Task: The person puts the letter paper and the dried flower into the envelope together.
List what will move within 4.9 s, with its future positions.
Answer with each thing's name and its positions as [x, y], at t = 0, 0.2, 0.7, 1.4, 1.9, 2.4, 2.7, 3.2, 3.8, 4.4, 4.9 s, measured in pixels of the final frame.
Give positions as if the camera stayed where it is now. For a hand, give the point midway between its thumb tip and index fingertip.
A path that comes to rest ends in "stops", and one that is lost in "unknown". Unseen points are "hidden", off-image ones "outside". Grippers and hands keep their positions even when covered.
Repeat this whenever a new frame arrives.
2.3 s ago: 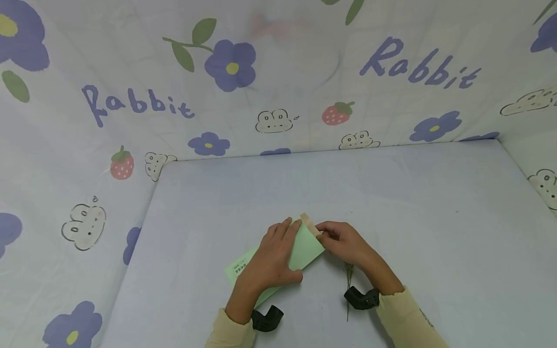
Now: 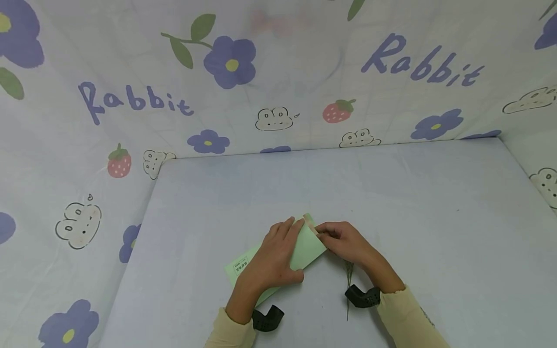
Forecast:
right hand: [316, 229] [316, 230] [316, 229] [315, 231] [315, 233] [314, 234] [315, 234] [329, 224] [356, 229] [351, 240] [350, 229]

